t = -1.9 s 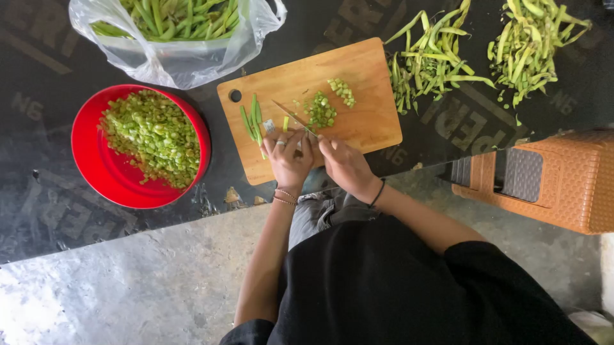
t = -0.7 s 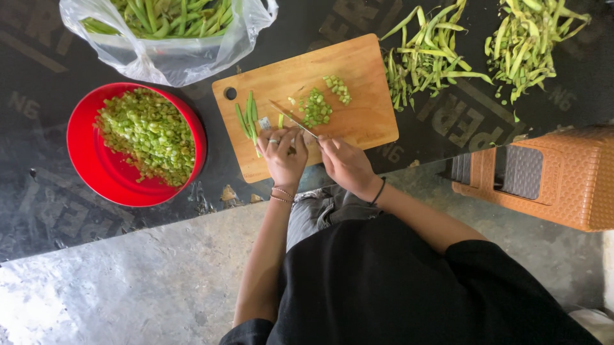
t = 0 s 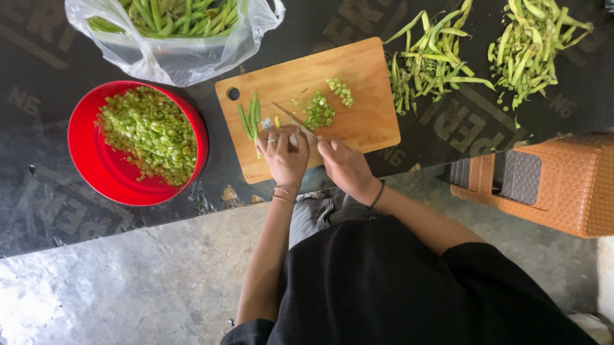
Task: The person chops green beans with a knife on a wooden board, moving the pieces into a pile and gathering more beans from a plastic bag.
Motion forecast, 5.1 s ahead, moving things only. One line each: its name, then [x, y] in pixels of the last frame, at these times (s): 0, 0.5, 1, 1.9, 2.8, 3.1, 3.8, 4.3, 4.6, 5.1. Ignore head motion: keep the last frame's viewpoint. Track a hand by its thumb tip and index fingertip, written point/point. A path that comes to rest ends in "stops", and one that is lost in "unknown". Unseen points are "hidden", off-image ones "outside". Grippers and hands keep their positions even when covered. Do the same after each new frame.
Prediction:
small kitchen knife: [302, 126] [316, 131] [316, 118] [329, 148] [320, 131] [319, 131] [298, 117] [320, 130] [316, 130] [313, 132]
green bean: [279, 127] [288, 127] [278, 127] [280, 127] [295, 131] [299, 131] [299, 135] stops
small pile of chopped beans: [319, 111] [319, 111] [321, 106] [332, 94] stops
left hand: [297, 132]/[294, 131] [290, 129]/[280, 115] [282, 131]/[275, 122] [285, 133]/[276, 124] [305, 133]/[302, 125] [303, 133]/[301, 126] [302, 137]/[301, 129] [302, 133]/[301, 128] [304, 133]/[301, 125] [304, 135]/[302, 131]
right hand: [326, 153]/[319, 138] [332, 155]/[336, 145] [330, 138]/[331, 128] [349, 170]/[350, 158] [334, 155]/[337, 142] [332, 156]/[334, 142] [318, 143]/[310, 126] [335, 155]/[336, 138] [331, 154]/[333, 141] [328, 159]/[327, 142]

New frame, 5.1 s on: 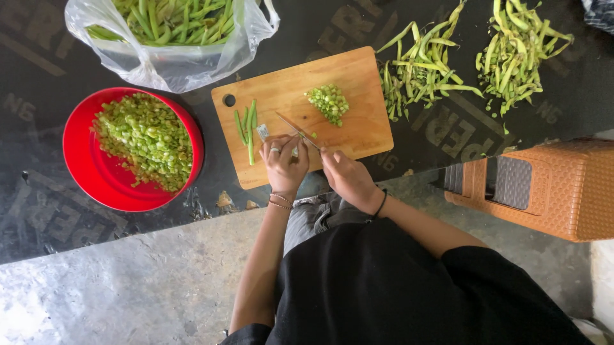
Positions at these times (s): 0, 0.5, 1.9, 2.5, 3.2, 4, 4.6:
small kitchen knife: [309, 139] [295, 128] [301, 141] [292, 135] [306, 137] [291, 127] [318, 141]
right hand: [323, 165]/[322, 148] [317, 156]/[308, 139] [325, 168]/[316, 152] [317, 157]/[306, 144] [324, 162]/[323, 149] [318, 154]/[306, 139] [333, 164]/[334, 151]

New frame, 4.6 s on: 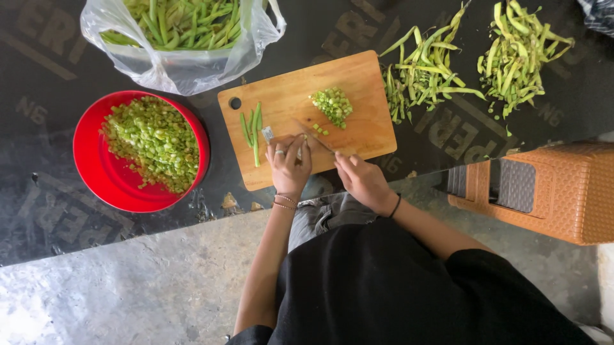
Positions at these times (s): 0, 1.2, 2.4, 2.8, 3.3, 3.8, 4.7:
small kitchen knife: [322, 144] [297, 129] [311, 143] [295, 129] [311, 144] [317, 136] [296, 136]
right hand: [337, 166]/[338, 153] [323, 156]/[311, 140] [328, 167]/[326, 152] [320, 157]/[310, 141] [335, 170]/[326, 153] [331, 160]/[331, 147] [322, 162]/[310, 146]

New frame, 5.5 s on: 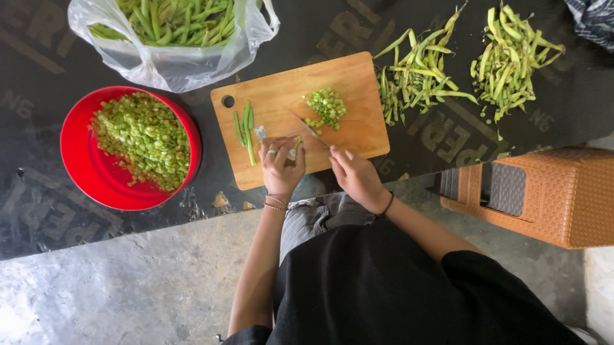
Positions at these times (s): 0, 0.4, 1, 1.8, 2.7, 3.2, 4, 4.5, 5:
small kitchen knife: [319, 137] [305, 139] [292, 131] [313, 144] [305, 142] [296, 136] [308, 142] [303, 142] [294, 139]
right hand: [332, 160]/[332, 146] [322, 163]/[320, 150] [310, 155]/[308, 140] [331, 166]/[328, 153] [322, 165]/[319, 152] [317, 160]/[311, 147] [323, 166]/[323, 153] [321, 168]/[319, 154] [319, 166]/[310, 148]

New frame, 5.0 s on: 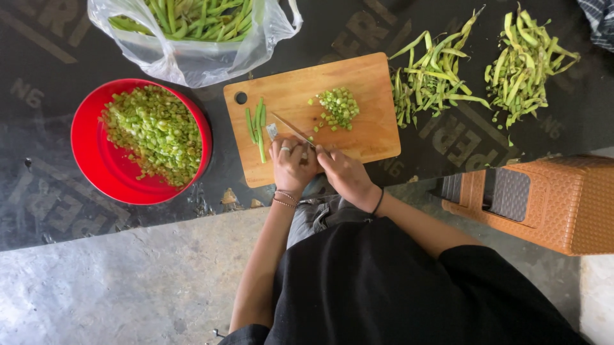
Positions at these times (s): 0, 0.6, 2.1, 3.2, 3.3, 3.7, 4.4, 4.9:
small kitchen knife: [302, 137] [328, 145] [324, 138] [316, 136] [315, 134] [306, 125] [326, 138] [311, 134]
long green bean: [260, 141] [260, 141] [286, 149] stops
left hand: [309, 147]/[306, 145] [308, 146]/[305, 144] [286, 168]/[277, 159] [307, 141]/[307, 135] stops
right hand: [326, 165]/[318, 147] [343, 170]/[342, 155] [337, 162]/[341, 149] [330, 159]/[330, 148] [329, 159]/[329, 147] [317, 150]/[317, 136] [339, 164]/[339, 151] [325, 160]/[324, 147]

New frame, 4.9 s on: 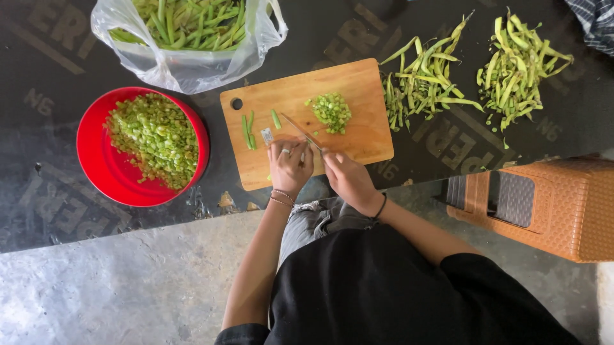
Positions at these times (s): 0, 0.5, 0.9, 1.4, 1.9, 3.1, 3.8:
small kitchen knife: [311, 139] [307, 137] [324, 144] [314, 145] [306, 137] [302, 138] [324, 139]
long green bean: [289, 156] [290, 157] [296, 152] [296, 152] [298, 151] stops
right hand: [325, 163]/[324, 151] [328, 164]/[321, 149] [335, 170]/[336, 155] [327, 170]/[326, 154] [321, 161]/[317, 147] [320, 162]/[314, 147] [337, 164]/[339, 151]

